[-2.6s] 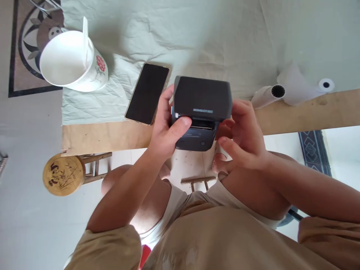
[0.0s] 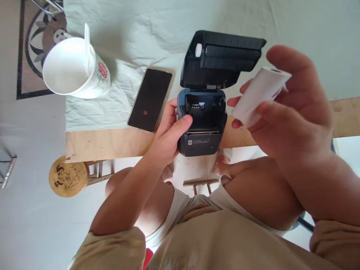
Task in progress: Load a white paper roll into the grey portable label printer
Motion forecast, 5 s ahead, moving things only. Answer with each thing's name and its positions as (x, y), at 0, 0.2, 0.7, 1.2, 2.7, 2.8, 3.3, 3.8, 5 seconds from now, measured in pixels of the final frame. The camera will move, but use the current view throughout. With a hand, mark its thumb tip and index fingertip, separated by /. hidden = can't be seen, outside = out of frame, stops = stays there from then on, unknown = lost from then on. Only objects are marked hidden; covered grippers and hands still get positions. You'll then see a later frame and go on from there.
grey portable label printer: (201, 120) (200, 119) (202, 121) (201, 124) (205, 123) (207, 123) (213, 117) (218, 120) (217, 118)
white paper roll with narrow core: hidden hidden hidden (217, 109) (210, 146) (211, 148) (217, 146) (225, 148) (224, 118)
left hand: (187, 116)/(190, 102) (185, 113)/(188, 104) (185, 113)/(189, 105) (186, 114)/(190, 106) (202, 144)/(193, 101) (199, 140)/(194, 102) (208, 120)/(205, 94) (190, 102)/(208, 93) (203, 106)/(216, 96)
right hand: (256, 108)/(271, 55) (262, 100)/(261, 69) (257, 115)/(247, 86) (222, 109)/(217, 109) (225, 119)/(219, 91) (218, 131)/(216, 93) (221, 129)/(224, 83) (238, 123)/(239, 85) (227, 115)/(220, 105)

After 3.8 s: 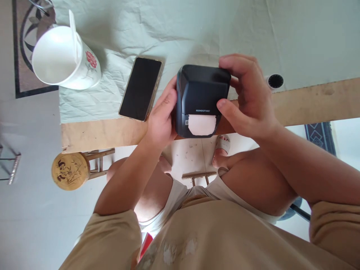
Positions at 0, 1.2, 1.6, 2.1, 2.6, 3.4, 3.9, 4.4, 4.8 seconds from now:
white paper roll with narrow core: (201, 124) (202, 97) (213, 105) (259, 83) (304, 61) stops
white paper roll with wide black core: (272, 83) (272, 83) (272, 83) (272, 83) (272, 83) (275, 89) (214, 74) (196, 93) (202, 101)
left hand: (171, 83)/(190, 75) (184, 87)/(197, 75) (187, 87)/(197, 73) (185, 85)/(196, 71) (185, 84)/(196, 74) (184, 85)/(197, 73) (182, 90)/(193, 78) (179, 87)/(190, 75) (199, 109)/(186, 68)
right hand: (220, 103)/(218, 61) (211, 98)/(206, 89) (225, 109)/(212, 86) unknown

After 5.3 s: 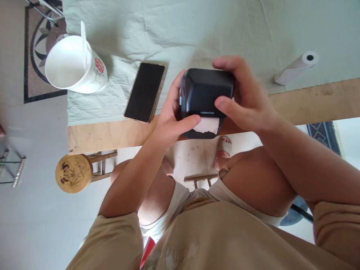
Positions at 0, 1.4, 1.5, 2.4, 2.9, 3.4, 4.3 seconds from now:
grey portable label printer: (206, 103) (201, 104) (202, 103) (199, 97) (203, 100) stops
white paper roll with wide black core: (207, 124) (202, 100) (203, 99) (251, 55) (238, 75) stops
left hand: (199, 116)/(191, 73) (188, 89)/(197, 82) (187, 90)/(196, 80) (181, 80)/(192, 82) (187, 89)/(192, 76) (189, 89)/(192, 78) (186, 89)/(192, 77)
right hand: (216, 100)/(214, 65) (264, 60)/(265, 63) (249, 67)/(247, 71) (253, 53)/(227, 55) (226, 93)/(231, 70) (288, 79)/(293, 51) (232, 84)/(238, 27)

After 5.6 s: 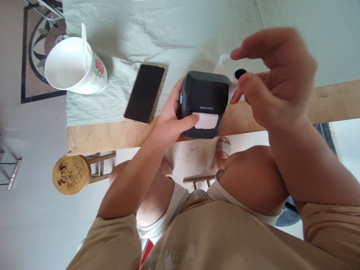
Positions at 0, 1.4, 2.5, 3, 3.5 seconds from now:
white paper roll with narrow core: (206, 121) (203, 121) (206, 99) (205, 98) (278, 77)
left hand: (201, 115)/(193, 81) (176, 88)/(194, 89) (186, 89)/(198, 89) (188, 90)/(200, 91) (185, 90)/(199, 91)
right hand: (240, 80)/(236, 52) (210, 111)/(209, 83) (268, 71)/(283, 61) (214, 106)/(210, 104) (268, 96)/(290, 55)

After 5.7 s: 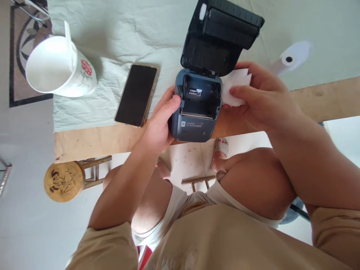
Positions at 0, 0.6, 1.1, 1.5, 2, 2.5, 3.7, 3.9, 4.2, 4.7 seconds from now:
white paper roll with wide black core: (235, 87) (270, 73) (206, 88) (197, 108) (198, 106) (200, 129) (194, 132) (196, 129) (200, 102) (199, 103)
left hand: (177, 91)/(192, 93) (177, 92)/(191, 91) (177, 95)/(187, 91) (181, 103)/(187, 92) (194, 120)/(187, 85) (191, 118)/(191, 87) (167, 90)/(184, 80) (166, 87)/(186, 85) (179, 91)/(190, 84) (180, 91)/(194, 87)
right hand: (228, 91)/(227, 69) (250, 94)/(259, 35) (210, 98)/(207, 98) (199, 123)/(200, 128) (247, 69)/(260, 13) (204, 108)/(200, 76) (205, 128)/(201, 75) (207, 128)/(203, 75) (245, 79)/(240, 65) (211, 101)/(206, 103)

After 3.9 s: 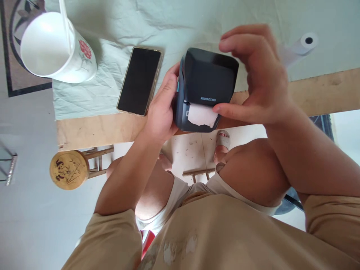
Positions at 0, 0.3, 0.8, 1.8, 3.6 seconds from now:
white paper roll with narrow core: (300, 47) (300, 47) (300, 47) hidden (313, 38)
white paper roll with wide black core: (202, 116) (208, 86) (206, 88) hidden (240, 71)
left hand: (172, 69)/(194, 67) (186, 73)/(198, 66) (188, 73)/(203, 69) (187, 72)/(199, 70) (184, 73)/(196, 69)
right hand: (214, 115)/(215, 53) (264, 54)/(259, 39) (219, 86)/(213, 89) unknown

